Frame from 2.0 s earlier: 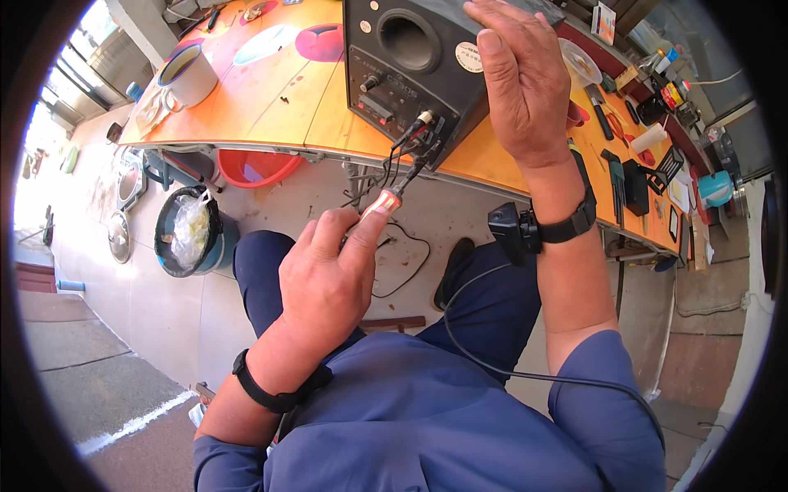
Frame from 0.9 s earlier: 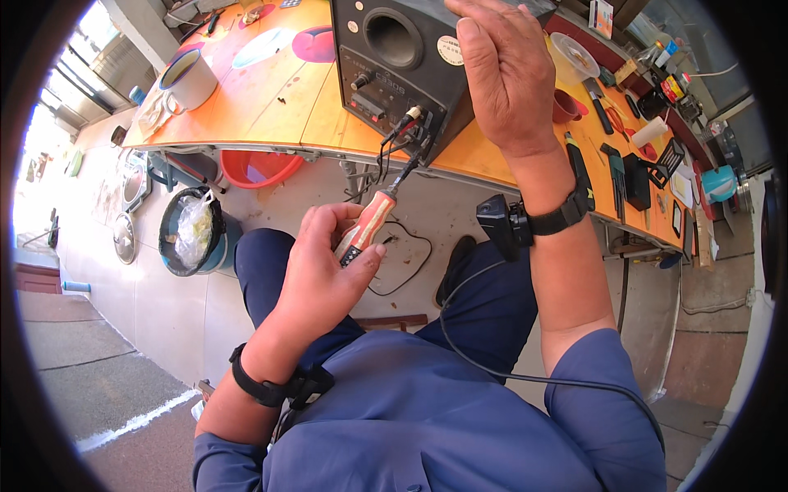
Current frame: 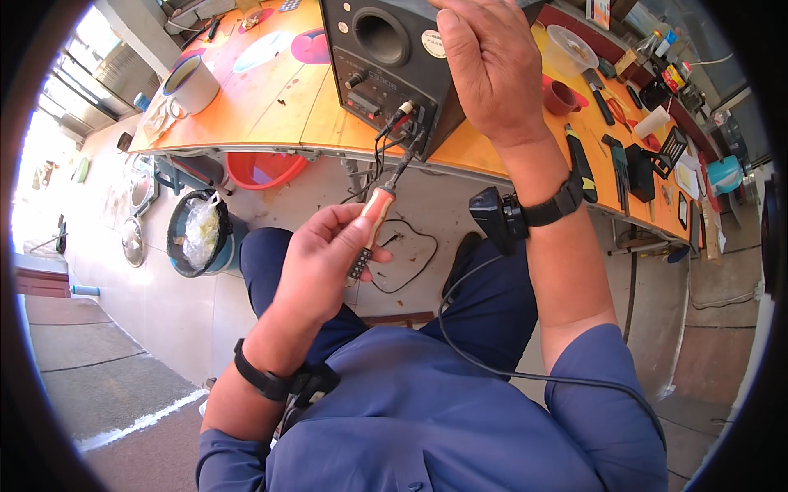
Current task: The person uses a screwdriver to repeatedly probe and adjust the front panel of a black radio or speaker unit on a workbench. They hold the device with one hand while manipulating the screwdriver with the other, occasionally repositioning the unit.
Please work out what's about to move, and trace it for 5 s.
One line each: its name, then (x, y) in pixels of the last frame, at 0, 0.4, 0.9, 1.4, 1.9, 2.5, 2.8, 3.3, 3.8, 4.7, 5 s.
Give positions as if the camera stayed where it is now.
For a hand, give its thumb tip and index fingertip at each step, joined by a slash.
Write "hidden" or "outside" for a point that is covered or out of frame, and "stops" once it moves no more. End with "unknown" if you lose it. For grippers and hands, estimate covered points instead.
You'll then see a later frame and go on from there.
black speaker unit: (406, 55) (406, 54) (421, 55) stops
left hand: (372, 228)/(362, 213) (376, 227)/(356, 206) (364, 210)/(365, 208) (367, 222)/(360, 212) (351, 227)/(362, 221) (370, 241)/(369, 224) (376, 257)/(358, 215) (383, 253)/(365, 214) (373, 231)/(362, 220) (356, 223)/(368, 228) (378, 233)/(361, 217)
right hand: (448, 18)/outside (447, 17)/outside (460, 36)/(476, 6) (394, 186)/(371, 186) (394, 181)/(365, 186) (402, 181)/(368, 187) (498, 124)/(476, 127) outside outside stops

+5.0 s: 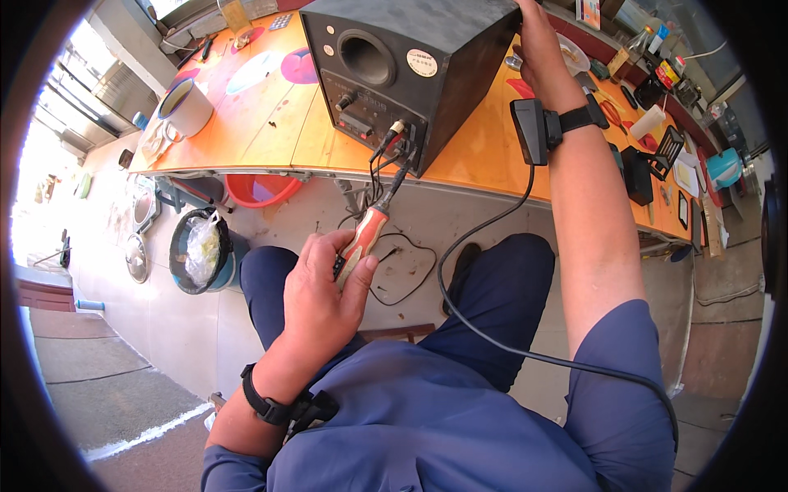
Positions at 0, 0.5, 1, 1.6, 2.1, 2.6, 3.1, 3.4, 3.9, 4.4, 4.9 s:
left hand: (366, 255)/(351, 238) (365, 252)/(354, 235) (360, 244)/(357, 236) (353, 240)/(356, 236) (348, 238)/(352, 235) (356, 248)/(348, 237) (374, 250)/(364, 239) (360, 237)/(360, 237) (356, 232)/(365, 240) (364, 257)/(348, 237) (339, 255)/(349, 248)
right hand: outside outside outside outside outside outside outside outside (501, 94)/(487, 108) (388, 203)/(362, 203) (390, 193)/(365, 200)

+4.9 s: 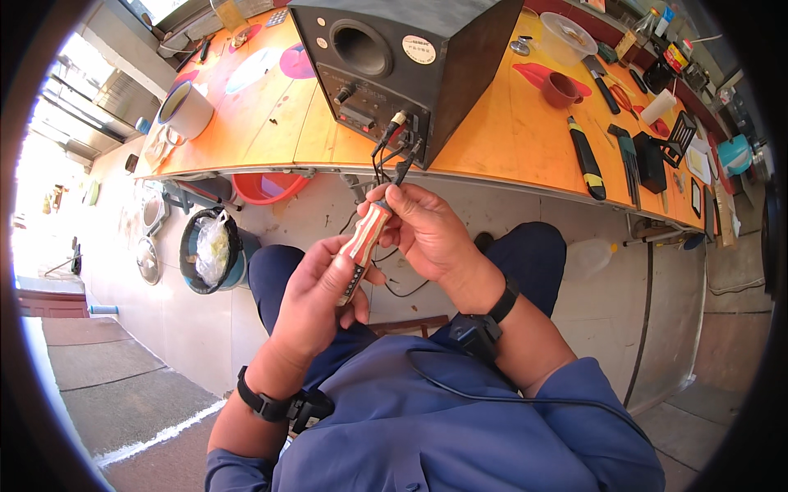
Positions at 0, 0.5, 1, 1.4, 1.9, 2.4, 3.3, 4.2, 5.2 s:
screwdriver with stars-and-stripes handle: (371, 226) (374, 227) (372, 229) (373, 229) (374, 227) (374, 229) (374, 230) (372, 233) (472, 256)
left hand: (345, 254)/(356, 245) (355, 260)/(359, 247) (340, 252)/(368, 253) (343, 253)/(368, 250) (339, 249)/(369, 256) (355, 258)/(366, 253) (339, 249)/(373, 257) (339, 251)/(371, 259) (413, 168)/(400, 159)
right hand: (396, 187)/(371, 195) (398, 190)/(369, 197) (394, 218)/(365, 213) (395, 215)/(366, 214) (396, 212)/(365, 216) (392, 211)/(364, 214) (391, 215)/(364, 217) (387, 215)/(365, 222) (470, 241)/(460, 245)

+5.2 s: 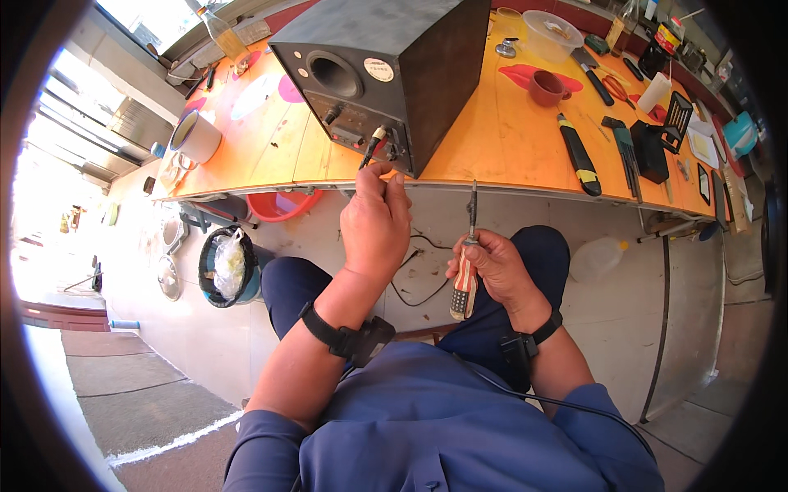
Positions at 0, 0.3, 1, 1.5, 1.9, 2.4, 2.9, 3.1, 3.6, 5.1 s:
screwdriver with stars-and-stripes handle: (468, 261) (469, 263) (472, 259) (478, 255) (478, 255) (479, 255) (481, 254) (480, 254) (479, 255) (442, 277)
left hand: (401, 179)/(390, 172) (403, 162)/(392, 163) (393, 149)/(403, 160) (393, 148)/(402, 157) (394, 148)/(402, 159) (397, 151)/(405, 158) (396, 151)/(405, 160) (398, 148)/(404, 157) (395, 151)/(405, 161) (257, 146)/(254, 149)
right hand: (463, 247)/(456, 251) (465, 249)/(455, 253) (471, 244)/(458, 250) (481, 236)/(464, 243) (485, 235)/(464, 241) (480, 235)/(465, 243) (488, 235)/(468, 243) (487, 235)/(468, 242) (486, 235)/(470, 243) (433, 269)/(430, 272)

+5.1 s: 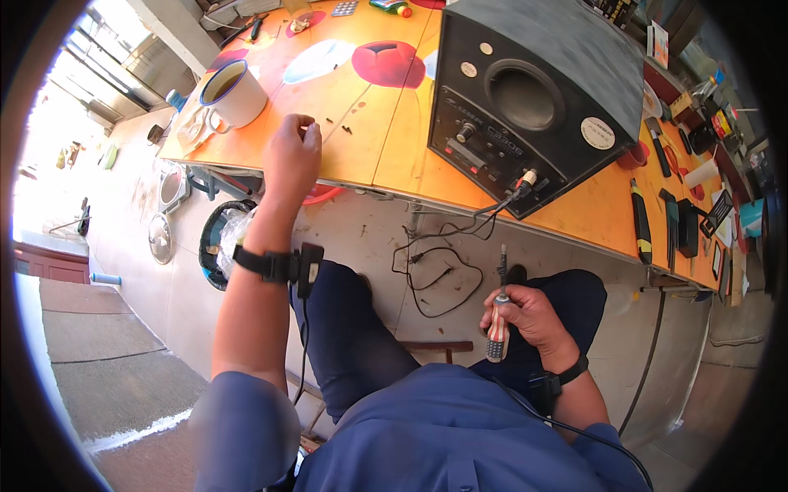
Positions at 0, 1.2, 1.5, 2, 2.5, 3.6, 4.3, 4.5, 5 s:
screwdriver with stars-and-stripes handle: (500, 314) (461, 310) (462, 276) stops
black speaker unit: (536, 105) (536, 105) (536, 105) (536, 105) (536, 105) (536, 105) (536, 105) (536, 89) (524, 86)
left hand: (314, 124)/(308, 125) (459, 344)/(452, 320) (464, 311)/(448, 282) (465, 308)/(449, 278) (459, 309)/(450, 271) (470, 304)/(456, 265) (468, 301)/(457, 263) (464, 301)/(455, 264) (469, 296)/(461, 270)
right hand: (494, 305)/(487, 305) (477, 285)/(455, 292) (484, 238)/(463, 238) (490, 234)/(468, 232) (497, 234)/(467, 228) (496, 236)/(469, 234) (628, 108)/(611, 101) (648, 52)/(612, 41) (614, 32)/(594, 28)

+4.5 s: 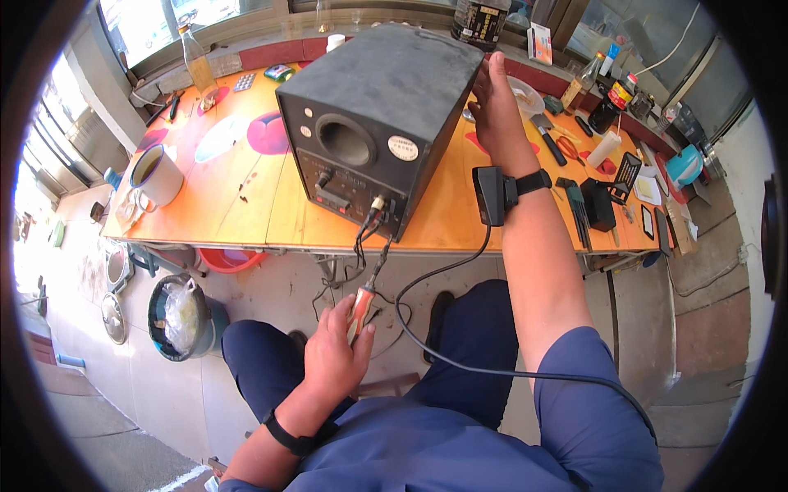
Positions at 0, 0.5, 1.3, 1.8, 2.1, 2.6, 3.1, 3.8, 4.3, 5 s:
black speaker unit: (374, 129) (377, 130) (382, 139) (380, 141) (383, 140) (375, 145) (375, 142) (370, 143) stops
left hand: (369, 330)/(351, 298) (371, 324)/(361, 303) (369, 327)/(359, 290) (368, 322)/(360, 294) (365, 318)/(353, 287) (361, 314)/(362, 296) (364, 325)/(351, 305) (359, 314)/(366, 300) (359, 325)/(355, 295) (359, 323)/(350, 303)
right hand: (498, 54)/(471, 57) (470, 48)/(454, 51) (472, 42)/(442, 43) (473, 42)/(442, 41) (471, 39)/(442, 40) (471, 38)/(442, 38) (472, 38)/(444, 40) (472, 37)/(445, 42) (473, 36)/(447, 41) (471, 38)/(445, 49)

